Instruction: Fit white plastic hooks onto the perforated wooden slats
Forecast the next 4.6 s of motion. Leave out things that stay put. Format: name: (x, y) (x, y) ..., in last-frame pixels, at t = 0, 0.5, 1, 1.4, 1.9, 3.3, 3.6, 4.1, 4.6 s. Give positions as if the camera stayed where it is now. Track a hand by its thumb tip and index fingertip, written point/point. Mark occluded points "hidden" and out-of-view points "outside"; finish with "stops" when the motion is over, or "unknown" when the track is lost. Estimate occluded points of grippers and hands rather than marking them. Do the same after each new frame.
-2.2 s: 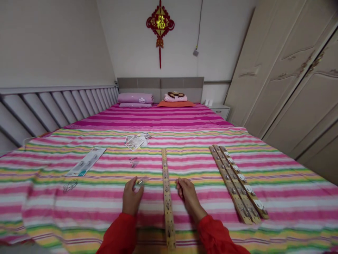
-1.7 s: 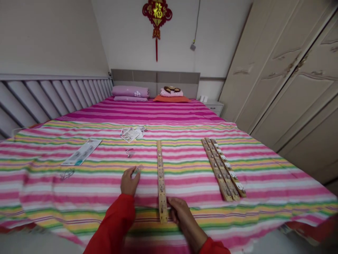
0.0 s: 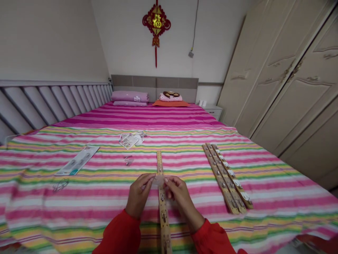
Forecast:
translucent plastic hook: (159, 181) (159, 179) (162, 166) (163, 160) (160, 159) stops
left hand: (152, 179)/(156, 174) (155, 177)/(155, 175) (160, 170)/(159, 169) (154, 162)/(155, 161) (154, 164)/(158, 159) (154, 168)/(160, 164) (153, 169)/(160, 164) (150, 166)/(152, 161) (130, 162)/(128, 165)
right hand: (165, 179)/(164, 183) (160, 180)/(163, 182) (164, 162)/(165, 166) (164, 156)/(166, 159) (161, 155)/(163, 157) (156, 158)/(161, 159) (158, 156)/(163, 159) (165, 157)/(166, 165) (168, 162)/(169, 168)

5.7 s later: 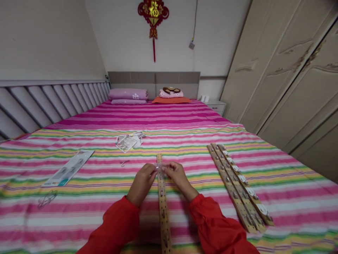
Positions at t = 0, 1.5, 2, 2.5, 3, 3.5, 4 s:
translucent plastic hook: (160, 169) (160, 153) (160, 153) (160, 154) (158, 155) stops
left hand: (157, 172)/(159, 172) (156, 155)/(155, 157) (161, 154)/(158, 158) (159, 157)/(157, 158) (160, 156)/(158, 158) (160, 151)/(159, 157) (154, 150)/(157, 157)
right hand: (161, 168)/(163, 166) (162, 150)/(163, 149) (161, 151)/(162, 151) (162, 151)/(162, 152) (159, 156)/(160, 158) stops

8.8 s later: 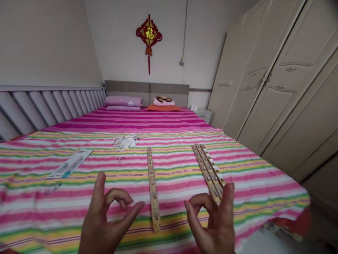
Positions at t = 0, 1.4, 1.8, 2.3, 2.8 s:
perforated wooden slat: (153, 185) (149, 182) (143, 172) (136, 171) (132, 167)
translucent plastic hook: (149, 150) (145, 148) (140, 140) (129, 138) (123, 138)
left hand: (138, 202)/(103, 170) (152, 197)/(146, 190) (137, 178)/(141, 178) (137, 163)/(131, 162) (122, 156)/(130, 162)
right hand: (192, 204)/(226, 182) (156, 200)/(147, 200) (148, 189)/(141, 189) (140, 183)/(135, 181) (139, 178)/(134, 177)

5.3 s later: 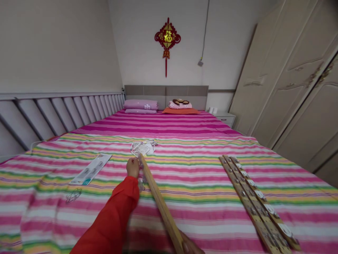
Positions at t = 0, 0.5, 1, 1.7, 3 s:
perforated wooden slat: hidden hidden (168, 199) (164, 187) (165, 189)
perforated wooden slat: (241, 199) (241, 199) (241, 199) (241, 199) (183, 178)
left hand: (137, 157)/(138, 161) (128, 162)/(130, 164) (146, 171)/(146, 167) (168, 196)/(165, 185) (169, 194)/(164, 184)

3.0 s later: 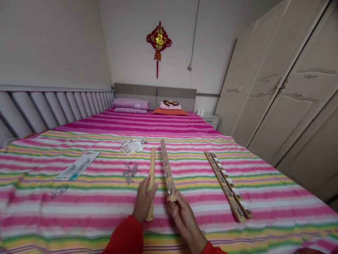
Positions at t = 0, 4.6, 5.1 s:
perforated wooden slat: (167, 169) (162, 180) (162, 180)
right hand: (175, 192)/(173, 190) (236, 212)/(234, 211) (230, 205)/(226, 203)

